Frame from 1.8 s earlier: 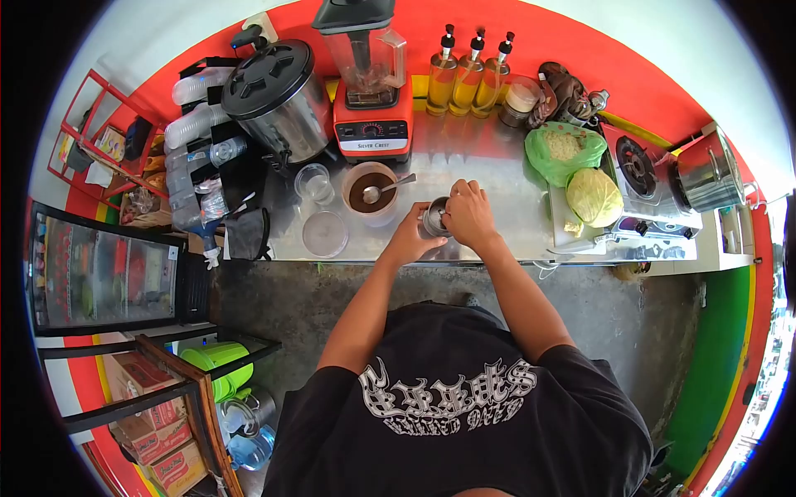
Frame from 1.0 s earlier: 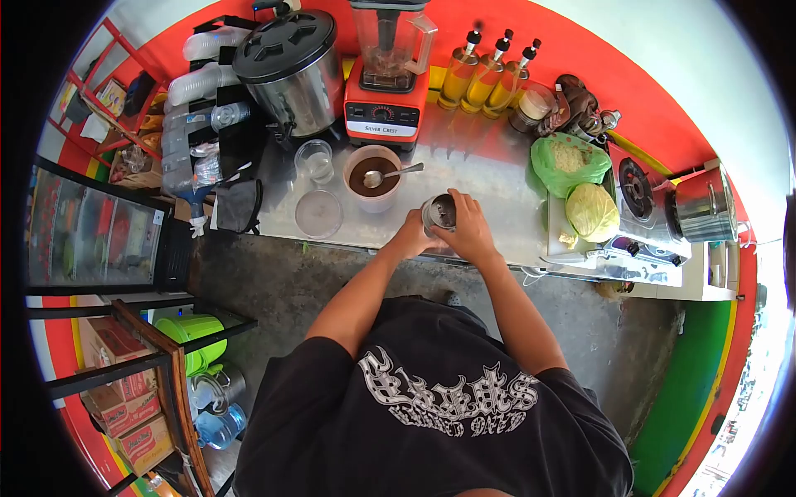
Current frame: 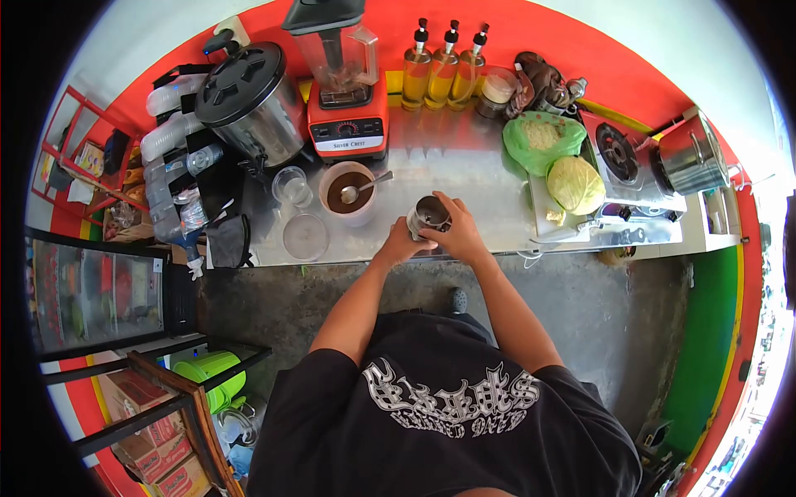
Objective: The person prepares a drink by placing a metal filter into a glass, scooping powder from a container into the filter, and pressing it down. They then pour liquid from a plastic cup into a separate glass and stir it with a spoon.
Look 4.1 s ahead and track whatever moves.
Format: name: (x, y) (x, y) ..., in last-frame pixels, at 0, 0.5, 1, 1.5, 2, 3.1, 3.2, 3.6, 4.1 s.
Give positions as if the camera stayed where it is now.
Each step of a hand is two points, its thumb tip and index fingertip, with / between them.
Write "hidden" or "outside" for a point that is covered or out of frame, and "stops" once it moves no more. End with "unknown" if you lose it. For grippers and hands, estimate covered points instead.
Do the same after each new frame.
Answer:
metal coffee filter cup: (429, 216) (415, 216) (418, 216) (415, 214) (418, 218) (430, 224) (443, 223) (430, 241) (447, 233)
round metal filter press disc: (430, 220) (416, 218) (418, 219) (415, 215) (419, 219) (430, 226) (430, 229) (430, 242) (447, 233)
left hand: (434, 242)/(431, 215) (427, 232)/(421, 203) (428, 233)/(419, 204) (426, 231)/(420, 205) (424, 234)/(416, 204) (447, 253)/(438, 217) (450, 255)/(441, 219) (451, 253)/(435, 216) (468, 247)/(448, 207)
right hand: (424, 230)/(436, 189) (421, 230)/(430, 189) (431, 222)/(434, 228) (432, 217)/(436, 233) (440, 224)/(448, 239) (459, 220)/(457, 245) (469, 216)/(467, 242) (459, 248)/(469, 267) (476, 228)/(486, 250)

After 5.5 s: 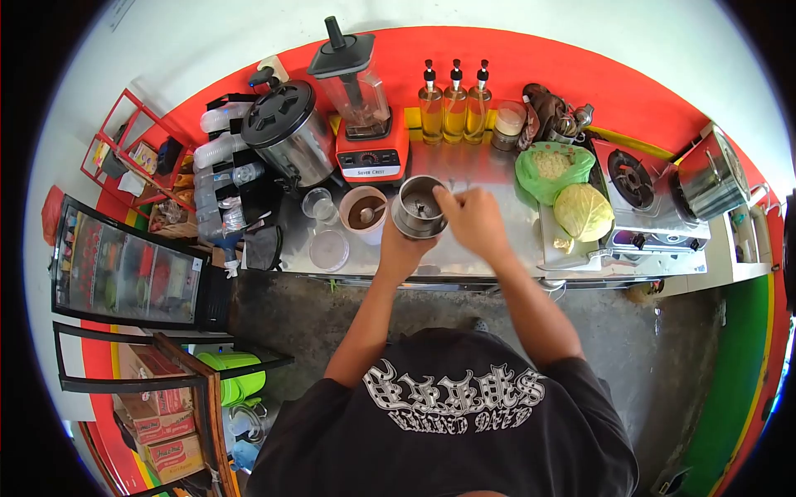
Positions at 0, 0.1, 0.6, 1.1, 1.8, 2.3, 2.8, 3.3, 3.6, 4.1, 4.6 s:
metal coffee filter cup: (420, 206) (411, 213) (402, 211) (395, 233) (402, 245) (414, 263) (420, 255) (408, 240) (413, 236) (414, 233) (430, 228)
round metal filter press disc: (420, 207) (410, 216) (403, 213) (396, 235) (401, 246) (403, 244) (405, 242) (407, 241) (412, 238) (412, 234) (429, 229)
left hand: (442, 231)/(419, 193) (436, 232)/(412, 192) (431, 240)/(409, 198) (413, 254)/(394, 203) (419, 258)/(403, 215) (406, 258)/(402, 226) (431, 288)/(433, 253) (425, 270)/(419, 227) (427, 268)/(420, 226) (426, 265)/(419, 222) (443, 257)/(436, 217)
right hand: (429, 194)/(447, 218) (420, 206)/(440, 232) (403, 204)/(434, 220) (386, 219)/(423, 222) (408, 245)/(430, 245) (418, 262)/(422, 259) (418, 240)/(451, 275) (426, 235)/(439, 259) (431, 233)/(445, 257) (431, 233)/(443, 254) (452, 235)/(460, 254)

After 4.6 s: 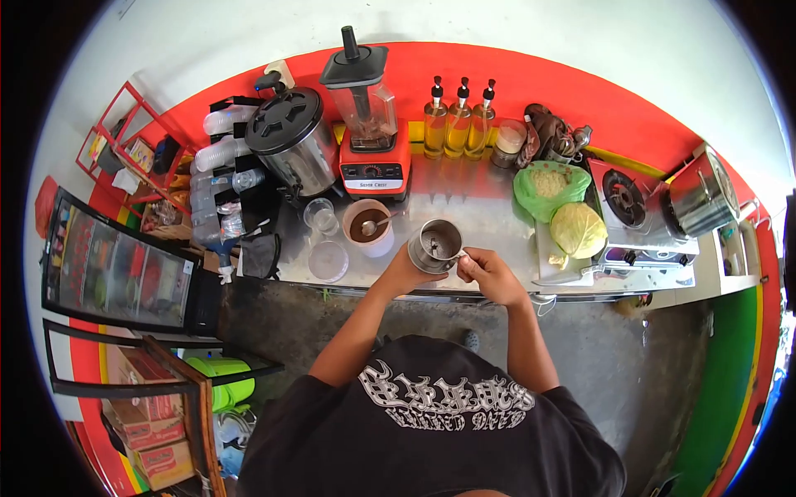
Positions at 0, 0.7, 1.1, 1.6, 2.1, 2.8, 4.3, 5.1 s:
metal coffee filter cup: (437, 245) (555, 266) (524, 264) (450, 248) (389, 245) (359, 266) (397, 259) (416, 263)
round metal filter press disc: (435, 246) (552, 266) (522, 265) (450, 247) (390, 247) (359, 268) (398, 258) (417, 263)
left hand: (448, 273)/(441, 234) (558, 292)/(552, 250) (524, 282)/(513, 242) (465, 270)/(448, 230) (403, 274)/(385, 227) (369, 289)/(367, 251) (411, 284)/(412, 241) (420, 284)/(421, 249)
right hand: (459, 253)/(466, 271) (574, 275)/(568, 288) (545, 279)/(541, 286) (470, 262)/(479, 277) (406, 244)/(419, 263) (368, 269)/(383, 287) (411, 264)/(416, 282) (425, 273)/(434, 273)

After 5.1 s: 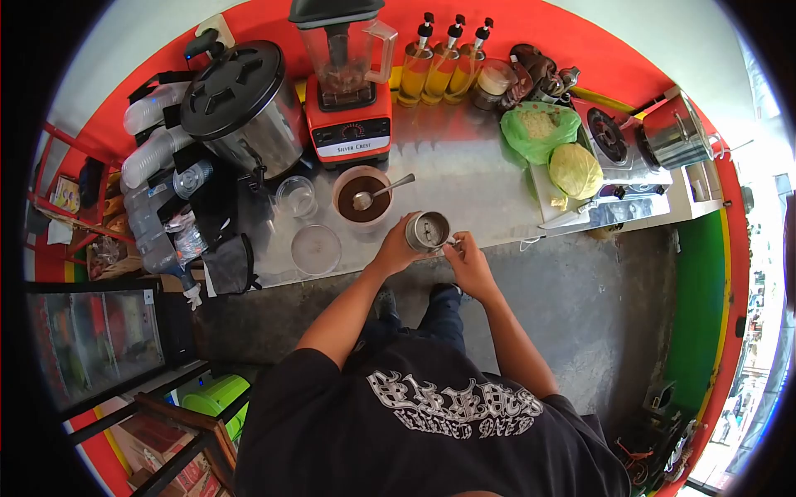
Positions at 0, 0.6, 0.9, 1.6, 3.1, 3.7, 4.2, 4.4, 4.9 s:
round metal filter press disc: (428, 231) (423, 226) (429, 223) (445, 215) hidden hidden hidden hidden (457, 224)
metal spoon: (381, 191) (381, 191) (381, 191) (381, 191) (381, 191) (380, 190) (394, 188) (398, 189) (418, 189)
left hand: (433, 252)/(426, 212) (435, 242)/(422, 211) (433, 239)/(422, 210) (432, 239)/(419, 208) (375, 241)/(366, 235) (375, 238)/(364, 239) (378, 239)/(367, 240) stops
right hand: (446, 241)/(452, 239) (431, 227)/(437, 216) (426, 222)/(431, 217) (452, 214)/(449, 215) (416, 192)/(420, 176) (395, 172)/(387, 178) (415, 170)/(405, 175) (420, 171)/(410, 177) (448, 173)/(436, 178)

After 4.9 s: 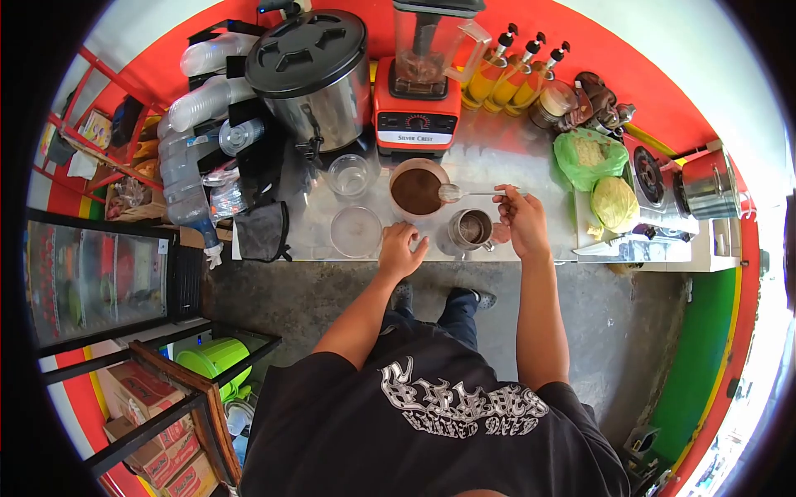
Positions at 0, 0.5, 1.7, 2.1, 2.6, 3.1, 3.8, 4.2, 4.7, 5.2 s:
metal spoon: (475, 193) (512, 227) (479, 200) (439, 189) stops
left hand: (426, 238)/(416, 237) (444, 243)/(439, 230) (452, 247)/(446, 221) (453, 248)/(448, 220) (469, 247)/(459, 212) (470, 249)/(468, 215) stops
right hand: (508, 184)/(496, 186) (540, 220)/(528, 221) (515, 195)/(502, 194) (484, 183)/(476, 178) (486, 249)/(495, 241) (494, 242)/(489, 255) (492, 241)/(487, 256) (496, 236)/(489, 251) (488, 245)/(487, 260) (495, 239)/(486, 253)

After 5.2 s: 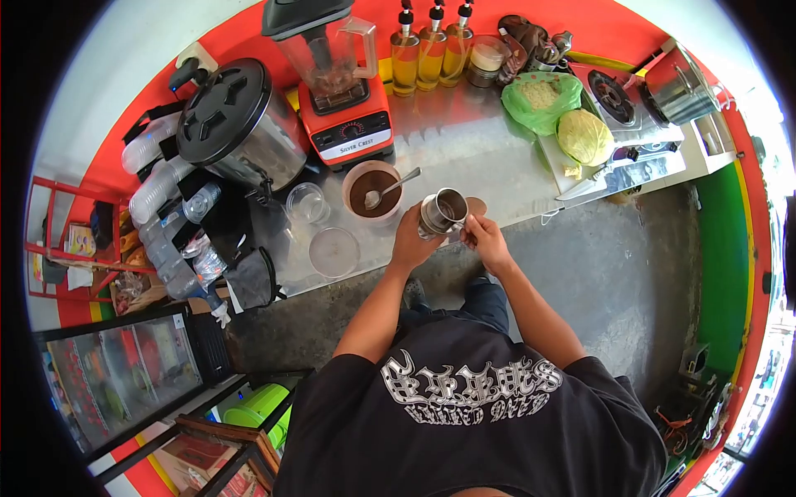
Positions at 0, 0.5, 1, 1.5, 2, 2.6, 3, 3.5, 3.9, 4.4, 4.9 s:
metal coffee filter cup: (445, 210) (433, 218) (430, 217) (435, 212) (429, 214) (440, 211) (433, 218) (434, 213) (441, 212) stops
left hand: (443, 229)/(431, 199) (445, 227)/(427, 197) (443, 226)/(426, 198) (446, 227)/(428, 199) (440, 223)/(422, 194) (438, 225)/(424, 195) (439, 223)/(420, 192) (445, 227)/(425, 196) (455, 238)/(441, 202) (456, 222)/(440, 190) (458, 219)/(438, 182)
right hand: (464, 215)/(461, 232) (457, 223)/(461, 238) (452, 224)/(457, 238) (454, 219)/(454, 236) (449, 224)/(456, 232) (459, 218)/(458, 235) (456, 225)/(457, 239) (456, 216)/(461, 232) (461, 208)/(463, 223) (459, 224)/(465, 235) (463, 222)/(467, 229)

